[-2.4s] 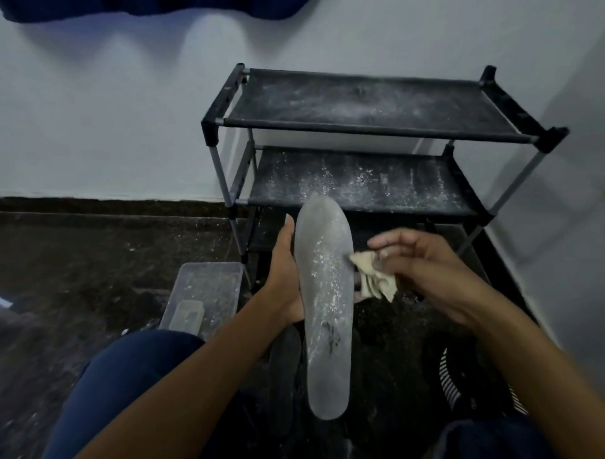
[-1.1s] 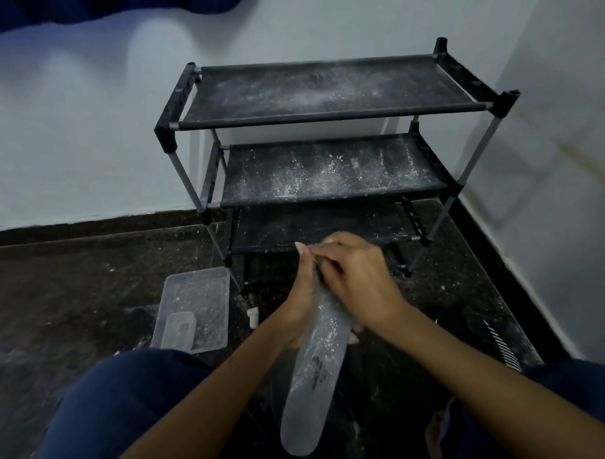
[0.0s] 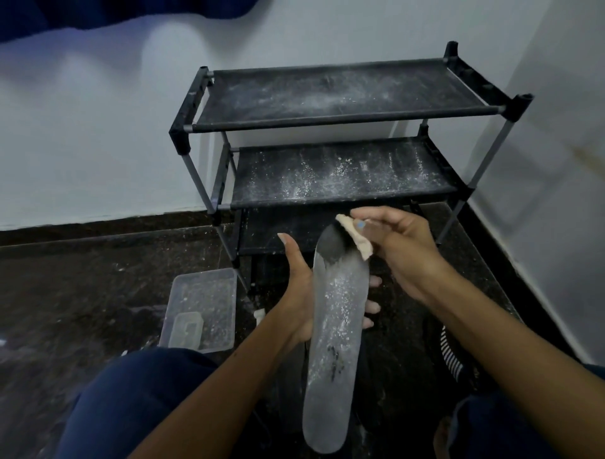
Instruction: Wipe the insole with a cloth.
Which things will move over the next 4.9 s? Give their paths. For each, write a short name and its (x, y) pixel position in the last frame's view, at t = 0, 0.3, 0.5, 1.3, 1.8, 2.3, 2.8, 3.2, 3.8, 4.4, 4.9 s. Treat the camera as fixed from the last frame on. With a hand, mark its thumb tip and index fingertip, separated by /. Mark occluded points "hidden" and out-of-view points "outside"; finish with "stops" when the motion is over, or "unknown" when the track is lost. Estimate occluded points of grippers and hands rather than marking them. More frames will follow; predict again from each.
grey insole: (336, 331) (339, 331) (341, 337) (333, 338) (341, 339) (341, 321) (336, 318) (326, 319) (333, 321) (334, 329) (330, 324)
small cream cloth: (356, 237) (352, 240) (346, 250) (320, 252) (328, 258) (322, 263) (325, 251) (314, 272) (330, 265) (359, 237) (369, 231)
left hand: (284, 237)/(378, 258) (285, 236)/(374, 258) (294, 236)/(378, 258) (294, 232)/(379, 263) (300, 231)/(380, 254) (287, 226)/(367, 257) (295, 227)/(362, 250) (293, 228)/(358, 250) (302, 231)/(359, 248) (321, 233)/(376, 261) (304, 227)/(372, 253)
right hand: (358, 222)/(351, 212) (358, 230)/(354, 218) (350, 234)/(350, 223) (332, 255)/(320, 246) (328, 237)/(325, 238) (323, 245)/(321, 247) (331, 246)/(328, 247) (322, 283)/(314, 278) (333, 267)/(333, 268) (363, 222)/(357, 207) (376, 220)/(374, 202)

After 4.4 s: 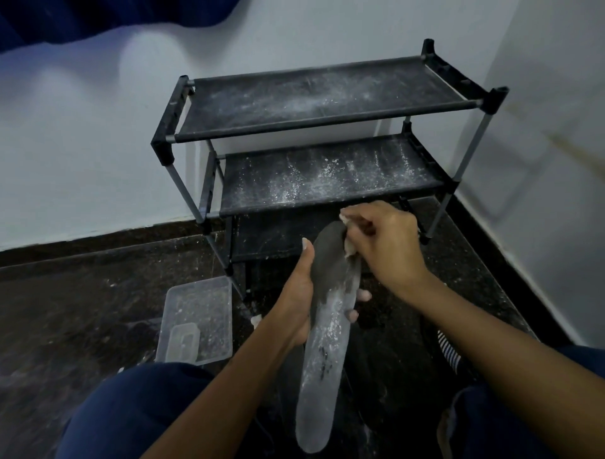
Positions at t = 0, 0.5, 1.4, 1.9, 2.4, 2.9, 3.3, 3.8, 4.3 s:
grey insole: (329, 331) (324, 326) (318, 328) (316, 319) (314, 283) (317, 279) (319, 271) (319, 271) (322, 282)
small cream cloth: (348, 237) (358, 230) (340, 272) (314, 278) (310, 320) (302, 325) (306, 303) (307, 299) (327, 268)
left hand: (310, 236)/(367, 260) (293, 230)/(362, 252) (288, 233)/(344, 258) (293, 225)/(347, 256) (274, 226)/(342, 238) (285, 228)/(338, 237) (281, 226)/(336, 241) (278, 225)/(335, 238) (287, 233)/(342, 246)
right hand: (351, 222)/(345, 207) (364, 219)/(360, 201) (346, 265)/(338, 257) (321, 285)/(313, 273) (309, 304)/(298, 296) (300, 305)/(295, 301) (308, 285)/(299, 279) (309, 279)/(306, 282) (327, 258)/(325, 256)

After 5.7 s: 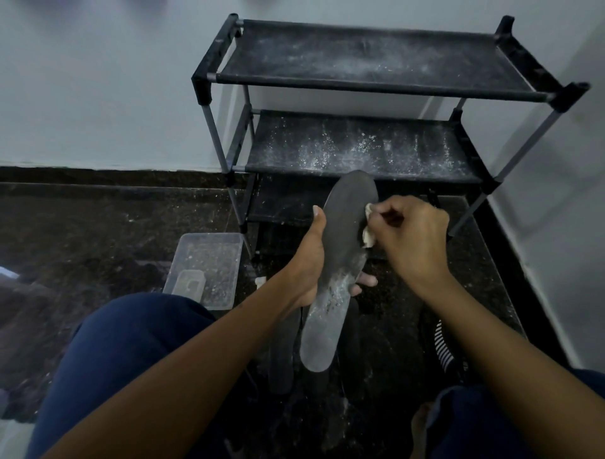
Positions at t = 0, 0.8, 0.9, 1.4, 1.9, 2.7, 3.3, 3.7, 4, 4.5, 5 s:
grey insole: (338, 268) (335, 251) (332, 248) (332, 221) (337, 219) (343, 211) (345, 217) (349, 216) (349, 224) (349, 231) (341, 216)
small cream cloth: (368, 228) (331, 280) (328, 290) (319, 288) (314, 292) (337, 250) (354, 227) (343, 255) (369, 220) (368, 232) (354, 228)
left hand: (320, 205)/(376, 243) (310, 200)/(367, 227) (305, 196)/(362, 216) (306, 191)/(365, 214) (311, 189)/(366, 213) (320, 192)/(367, 220) (325, 198)/(368, 225) (327, 199)/(366, 231) (328, 201)/(368, 226) (331, 208)/(369, 233) (317, 198)/(356, 220)
right hand: (375, 210)/(371, 211) (329, 265)/(323, 266) (325, 272)/(320, 274) (317, 266)/(313, 267) (314, 270)/(312, 269) (342, 238)/(338, 237) (356, 214)/(355, 215) (348, 242)/(346, 246) (377, 202)/(373, 205) (372, 214)/(371, 218) (358, 235)/(355, 229)

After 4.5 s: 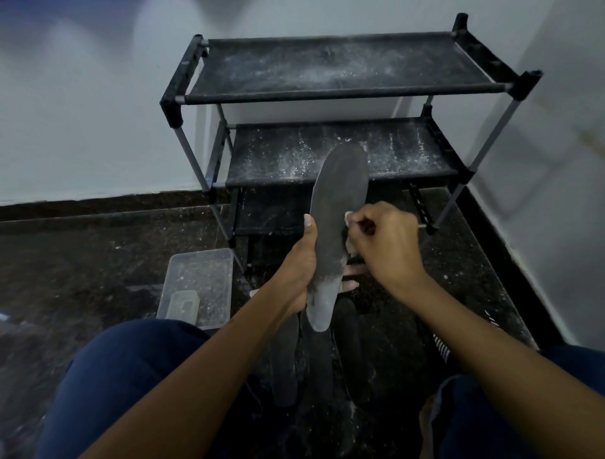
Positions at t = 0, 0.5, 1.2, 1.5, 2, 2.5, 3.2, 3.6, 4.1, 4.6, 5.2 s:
grey insole: (332, 237) (322, 223) (323, 200) (320, 200) (314, 198) (312, 198) (326, 186) (315, 190) (312, 191) (303, 188) (319, 194)
small cream cloth: (350, 236) (335, 233) (325, 242) (318, 274) (317, 275) (310, 275) (311, 254) (303, 282) (312, 275) (315, 271) (321, 246)
left hand: (311, 216)/(352, 236) (297, 208)/(338, 225) (298, 195)/(352, 221) (290, 198)/(343, 209) (282, 196)/(332, 199) (284, 199)/(346, 211) (295, 199)/(349, 212) (290, 202)/(339, 213) (287, 202)/(337, 209) (277, 202)/(327, 207) (296, 212)/(343, 221)
right hand: (352, 217)/(351, 221) (340, 239)/(336, 234) (332, 237)/(326, 225) (323, 267)/(318, 261) (321, 274)/(318, 272) (317, 270)/(313, 269) (315, 247)/(312, 245) (310, 277)/(305, 272) (319, 271)/(318, 273) (319, 270)/(322, 273) (329, 246)/(327, 241)

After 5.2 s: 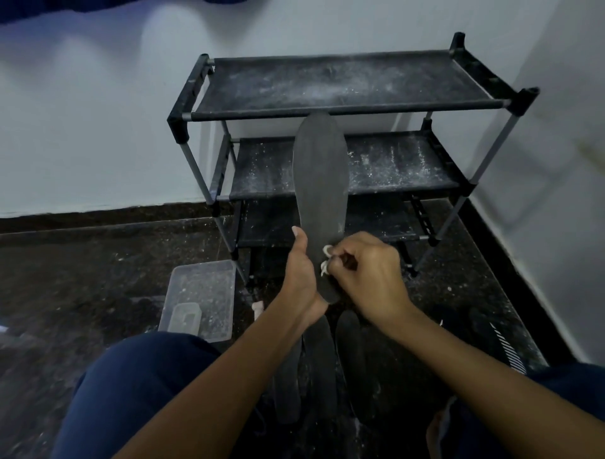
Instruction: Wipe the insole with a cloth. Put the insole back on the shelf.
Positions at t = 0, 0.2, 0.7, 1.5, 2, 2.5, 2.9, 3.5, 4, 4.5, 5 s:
grey insole: (322, 208) (339, 221) (333, 218) (344, 278) (375, 323) (388, 348) (389, 353) (391, 346) stops
small cream cloth: (325, 260) (347, 233) (333, 256) (360, 311) (383, 359) (390, 387) (388, 395) (345, 347) (236, 307) hidden hidden
left hand: (300, 226)/(346, 235) (313, 233)/(363, 244) (311, 235)/(354, 243) (333, 278)/(348, 295) (363, 328)/(368, 341) (381, 350)/(388, 373) (376, 355)/(379, 385) (333, 354)/(338, 352) (232, 305)/(228, 307) (187, 317)/(186, 315) (187, 325)/(190, 327)
right hand: (333, 259)/(331, 255) (354, 232)/(354, 227) (341, 257)/(340, 252) (361, 305)/(349, 298) (384, 355)/(389, 351) (385, 370)/(399, 371) (386, 386)/(395, 395) (342, 344)/(346, 342) (232, 315)/(233, 304) (240, 349)/(236, 341) (259, 351)/(255, 346)

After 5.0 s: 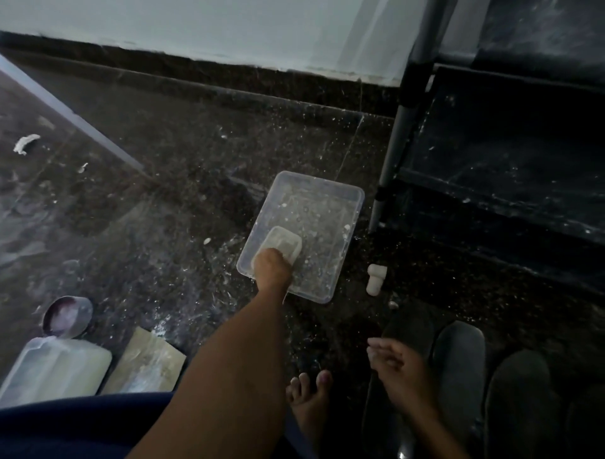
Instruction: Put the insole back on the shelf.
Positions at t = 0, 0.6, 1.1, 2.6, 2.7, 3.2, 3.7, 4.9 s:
grey insole: (588, 431) (588, 431) (588, 431) (588, 431) (588, 431) (588, 431) (588, 431) outside
grey insole: (389, 397) (389, 397) (396, 373) outside outside outside outside hidden
grey insole: (458, 388) (458, 388) (451, 392) outside outside outside outside hidden
grey insole: (522, 412) (522, 412) (522, 412) (522, 412) (522, 412) (522, 412) (522, 412) (545, 418)
left hand: (278, 259)/(280, 260) (373, 358)/(364, 355) (392, 383)/(368, 365) outside outside outside outside/(591, 342) (517, 431)/(519, 430)
right hand: (367, 352)/(365, 344) (474, 405)/(477, 409) (446, 407)/(466, 430) outside outside outside outside outside

